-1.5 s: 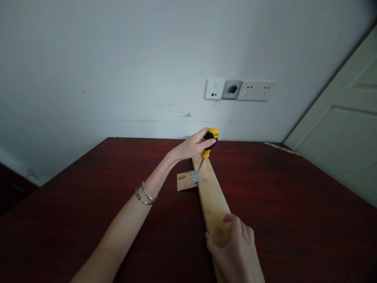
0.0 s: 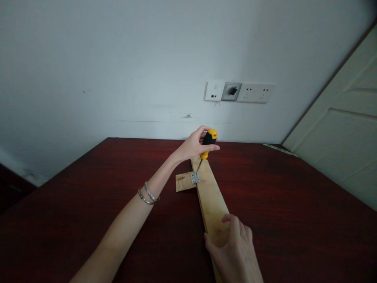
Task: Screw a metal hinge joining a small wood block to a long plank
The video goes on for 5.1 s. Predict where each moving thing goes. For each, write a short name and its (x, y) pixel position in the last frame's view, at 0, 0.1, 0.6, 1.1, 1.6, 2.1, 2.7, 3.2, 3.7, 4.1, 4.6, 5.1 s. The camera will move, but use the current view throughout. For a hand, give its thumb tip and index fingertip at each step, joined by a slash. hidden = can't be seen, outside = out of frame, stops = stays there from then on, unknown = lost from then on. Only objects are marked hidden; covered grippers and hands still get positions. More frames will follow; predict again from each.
left hand: (219, 149)/(213, 136) (217, 149)/(217, 137) (214, 146)/(208, 136) (216, 143)/(211, 137) (214, 147)/(208, 135) (212, 141)/(212, 138) (215, 146)/(212, 132) (209, 139)/(211, 135) (211, 143)/(207, 133) (212, 141)/(209, 139) (213, 146)/(208, 136) (206, 140)/(204, 137)

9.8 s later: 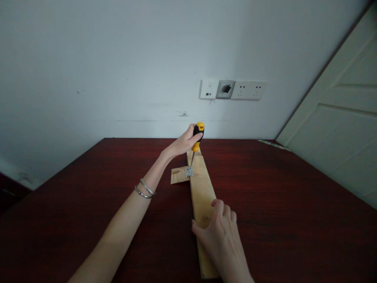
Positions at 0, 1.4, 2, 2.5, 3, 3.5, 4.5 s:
left hand: (201, 135)/(200, 132) (205, 132)/(205, 122) (200, 129)/(198, 122) (203, 133)/(201, 126) (204, 135)/(202, 128) (204, 135)/(203, 128) (207, 141)/(204, 132)

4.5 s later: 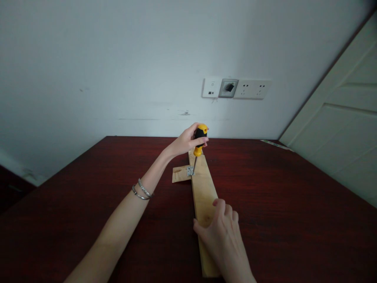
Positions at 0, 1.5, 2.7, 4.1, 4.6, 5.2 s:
yellow and black screwdriver: (199, 147) (197, 147) (199, 149) (200, 147) (191, 136) (189, 140)
left hand: (209, 140)/(207, 132) (205, 142)/(207, 131) (204, 147)/(208, 136) (207, 145)/(208, 133) (198, 131)/(194, 120) (194, 136)/(191, 127)

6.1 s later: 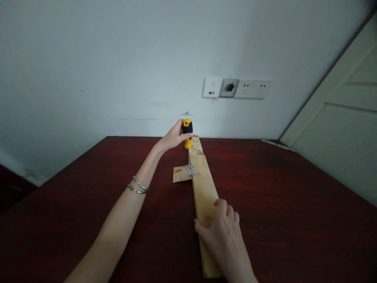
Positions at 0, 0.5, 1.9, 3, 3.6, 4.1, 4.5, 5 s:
left hand: (194, 136)/(189, 127) (194, 137)/(190, 127) (195, 138)/(196, 123) (192, 137)/(199, 116) (196, 133)/(193, 118) (197, 135)/(193, 129) (192, 128)/(193, 123) (194, 132)/(188, 125)

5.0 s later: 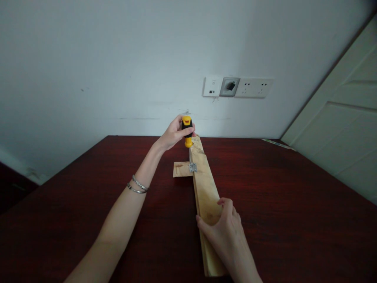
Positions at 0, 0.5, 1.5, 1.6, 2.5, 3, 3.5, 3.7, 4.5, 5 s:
left hand: (195, 130)/(189, 124) (199, 130)/(198, 123) (198, 127)/(189, 120) (199, 127)/(190, 119) (201, 133)/(195, 119) (192, 122)/(192, 118) (196, 124)/(187, 121) (194, 121)/(188, 120) (199, 125)/(194, 119) (198, 128)/(191, 121)

